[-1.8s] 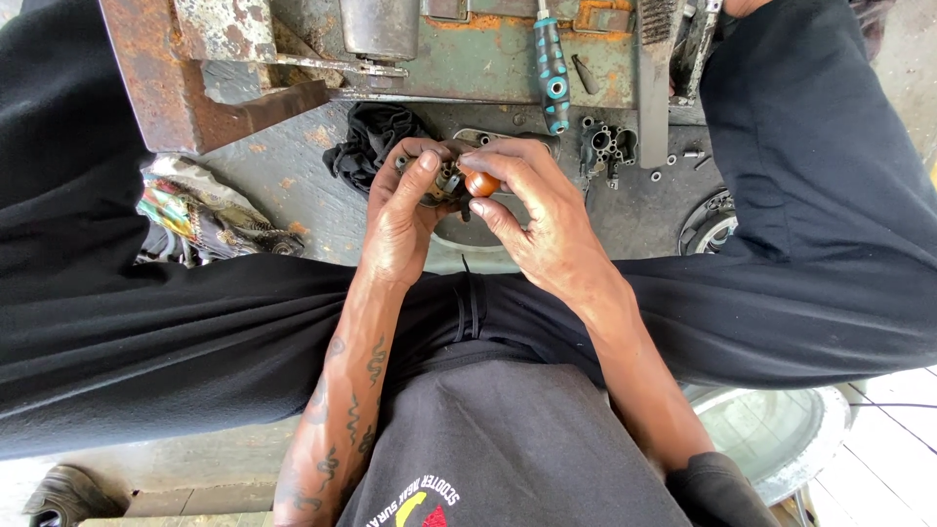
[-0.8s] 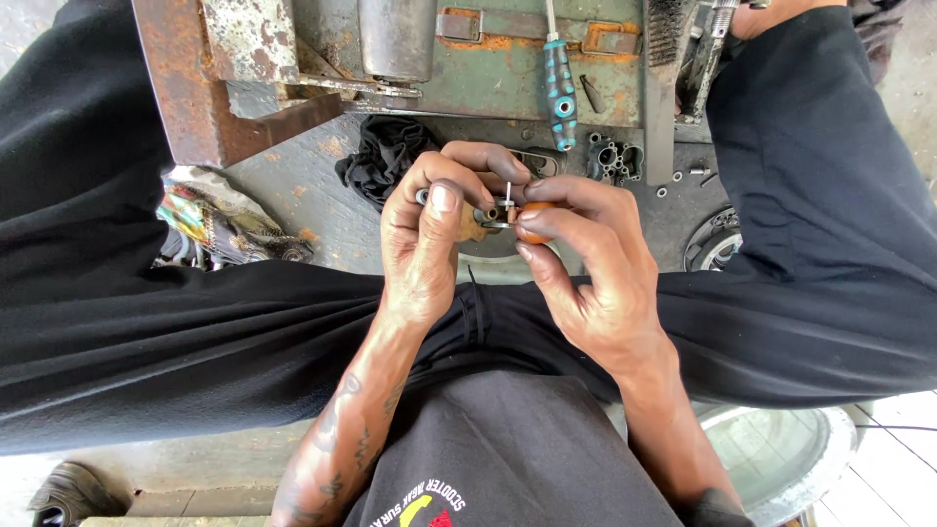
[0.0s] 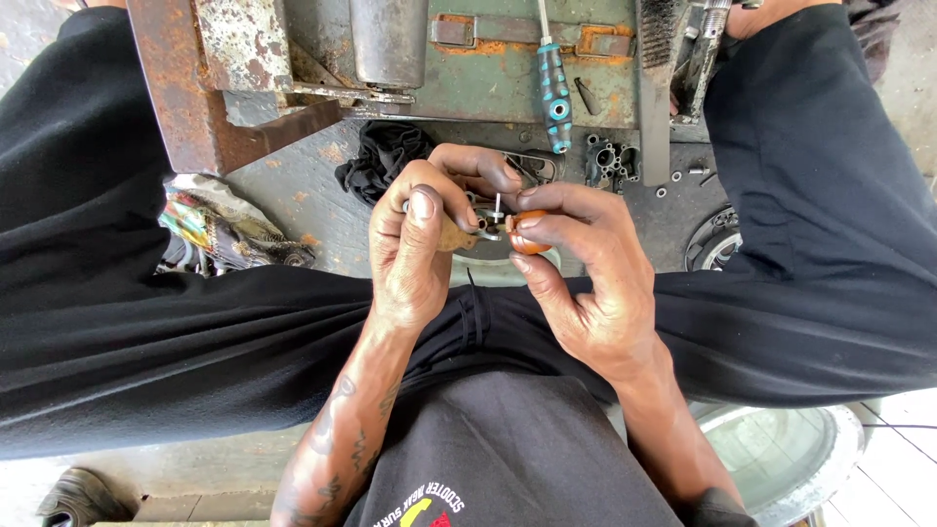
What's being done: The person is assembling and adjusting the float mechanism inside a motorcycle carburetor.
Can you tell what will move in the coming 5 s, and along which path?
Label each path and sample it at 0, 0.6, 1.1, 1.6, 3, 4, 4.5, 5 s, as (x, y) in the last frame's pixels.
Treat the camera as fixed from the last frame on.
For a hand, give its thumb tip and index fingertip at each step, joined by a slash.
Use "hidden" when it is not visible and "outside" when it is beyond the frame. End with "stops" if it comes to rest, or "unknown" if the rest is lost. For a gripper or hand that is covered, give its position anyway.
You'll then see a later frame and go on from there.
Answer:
metal carburetor float chamber cover: (466, 227) (456, 234) (443, 230) (465, 196) (456, 178) (479, 176) stops
orange carburetor float: (530, 233) (530, 239) (530, 243) (547, 220) (530, 212) (535, 199) (536, 193) (537, 190)
left hand: (422, 190)/(468, 223) (404, 197)/(459, 240) (388, 189)/(441, 219) (422, 176)/(479, 124) (479, 232)/(463, 121) (467, 190)/(463, 152) (483, 201)/(467, 153) (480, 195)/(470, 153)
right hand: (517, 243)/(520, 219) (523, 251)/(523, 229) (512, 263)/(531, 236) (525, 253)/(563, 203) (510, 242)/(536, 194) (511, 219)/(542, 181) (512, 216)/(540, 172) (513, 207)/(537, 173)

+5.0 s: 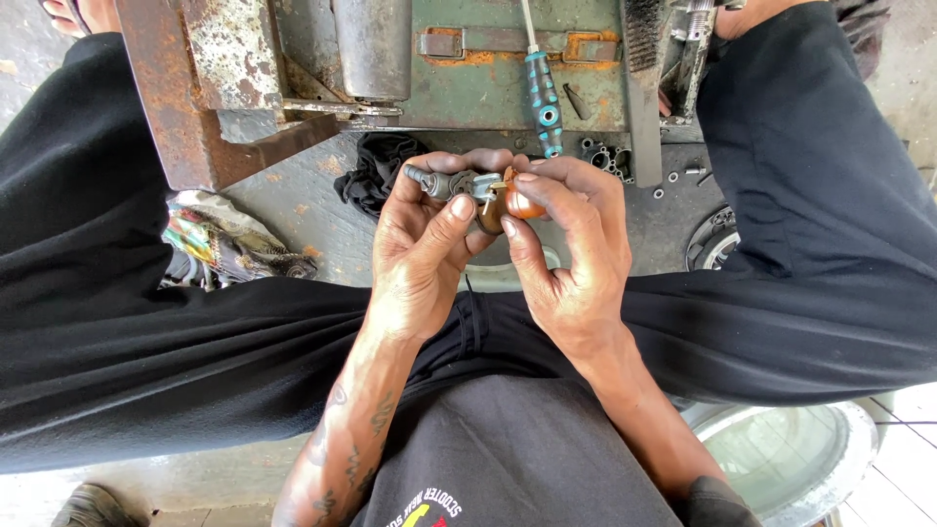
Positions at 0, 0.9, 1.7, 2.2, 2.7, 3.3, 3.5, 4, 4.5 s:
orange carburetor float: (524, 201) (521, 206) (518, 214) (523, 214) (523, 213) (523, 209) (525, 210) (529, 209) (568, 207)
left hand: (469, 208)/(458, 168) (470, 208)/(460, 167) (491, 232)/(460, 169) (480, 222)/(461, 167) (470, 212)/(462, 168) (475, 214)/(460, 161) (470, 205)/(459, 165) (464, 204)/(450, 168) (464, 200)/(453, 164)
right hand: (503, 218)/(522, 184) (501, 226)/(520, 188) (502, 233)/(517, 201) (501, 235)/(526, 200) (500, 235)/(521, 198) (503, 230)/(523, 192) (504, 231)/(528, 192) (505, 237)/(534, 188) (544, 225)/(545, 170)

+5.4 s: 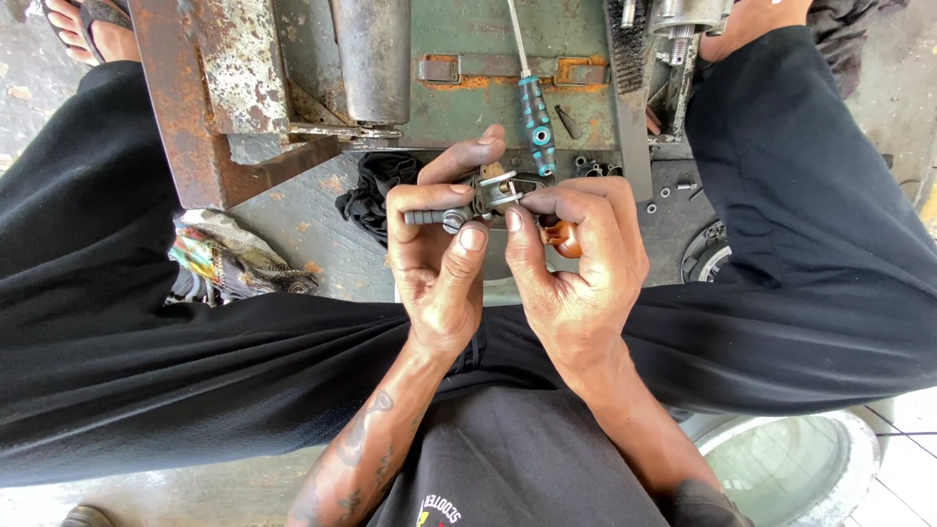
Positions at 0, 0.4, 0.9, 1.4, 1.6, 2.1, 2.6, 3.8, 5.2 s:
orange carburetor float: (565, 237) (565, 243) (565, 245) (574, 206) (543, 197) (520, 206) (520, 207) (523, 209) (527, 214)
left hand: (485, 235)/(465, 205) (493, 242)/(466, 212) (487, 231)/(459, 198) (452, 208)/(451, 169) (437, 202)/(449, 167) (430, 199)/(455, 160) (434, 198)/(458, 159) (490, 237)/(456, 150) (482, 228)/(458, 157)
right hand: (513, 211)/(531, 205) (513, 217)/(530, 216) (512, 220)/(531, 215) (565, 237)/(555, 145) (523, 229)/(544, 149) (498, 237)/(535, 191) (500, 235)/(534, 191) (507, 231)/(527, 196) (505, 239)/(520, 200)

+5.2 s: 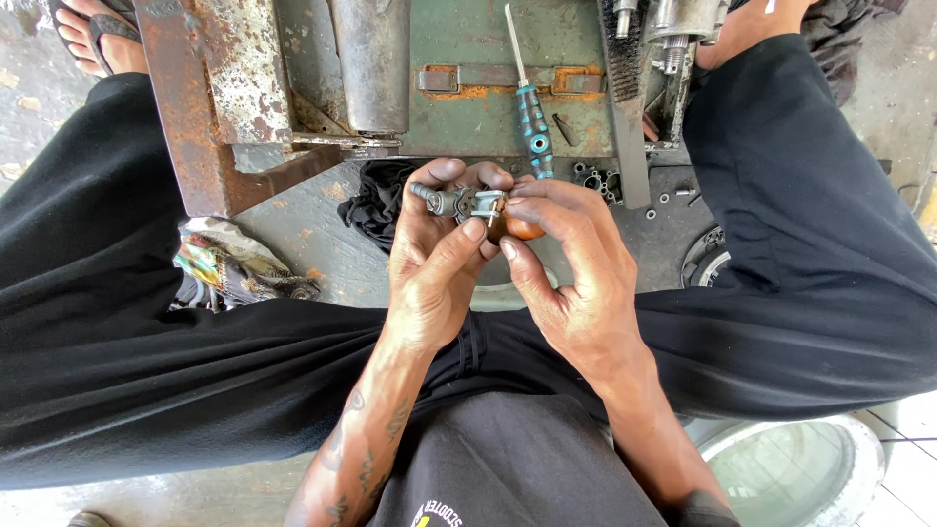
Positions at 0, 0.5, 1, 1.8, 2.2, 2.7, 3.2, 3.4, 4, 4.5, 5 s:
orange carburetor float: (523, 220) (526, 215) (527, 207) (527, 201) (532, 214) (531, 219) (531, 214) (530, 214) (538, 229) (531, 228) (554, 220)
left hand: (480, 233)/(456, 166) (489, 231)/(457, 193) (493, 229)/(464, 187) (496, 213)/(473, 188) (492, 215)/(468, 189) (501, 231)/(466, 193) (508, 228)/(469, 192) (508, 229)/(469, 191) (505, 233)/(465, 203) (497, 229)/(458, 207) (464, 216)/(437, 187)
right hand: (502, 244)/(516, 206) (503, 239)/(528, 202) (502, 228)/(521, 201) (516, 210)/(508, 206) (516, 213)/(528, 198) (516, 228)/(523, 209) (523, 222)/(527, 207) (519, 225)/(519, 206) (517, 232)/(535, 213) (519, 236)/(515, 225) (562, 230)/(566, 189)

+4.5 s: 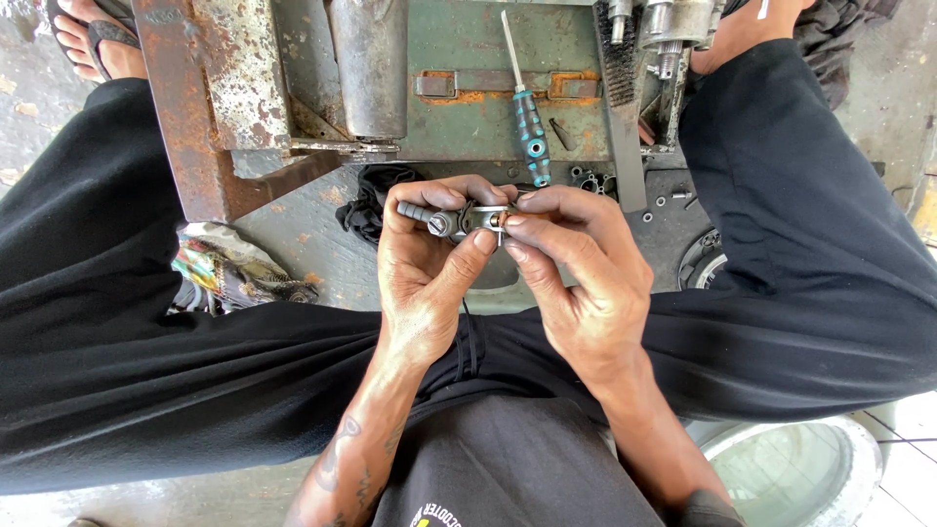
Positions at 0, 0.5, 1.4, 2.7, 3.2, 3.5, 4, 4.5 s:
orange carburetor float: (524, 227) (547, 219) (541, 226) stops
left hand: (491, 228)/(452, 207) (458, 216)/(431, 188) (444, 214)/(431, 185) (497, 244)/(468, 209) (496, 243)/(467, 205) (494, 245)/(467, 205) (494, 241)/(467, 199) (499, 238)/(472, 197)
right hand: (512, 235)/(509, 224) (555, 228)/(559, 188) (543, 230)/(534, 206) (542, 243)/(555, 213) (531, 250)/(559, 219) (535, 248)/(563, 218) (518, 241)/(543, 217) (518, 240)/(540, 210)

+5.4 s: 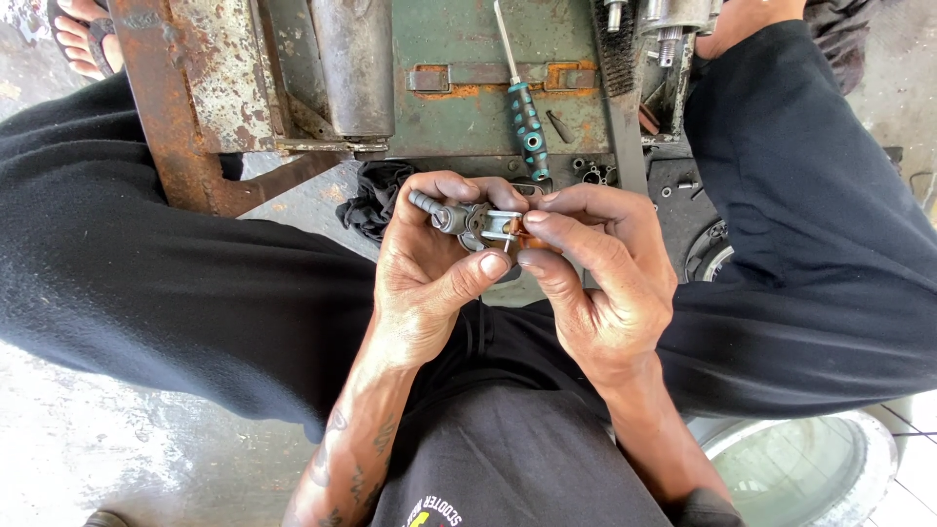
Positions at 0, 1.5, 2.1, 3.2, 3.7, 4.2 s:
left hand: (507, 273)/(467, 196) (506, 245)/(482, 198) (502, 244)/(484, 199) (500, 271)/(467, 221) (503, 265)/(463, 218) (502, 250)/(471, 207)
right hand: (517, 247)/(536, 219) (521, 225)/(524, 223) (517, 228)/(524, 224) (506, 266)/(540, 229) (509, 256)/(540, 223) (516, 240)/(510, 231)

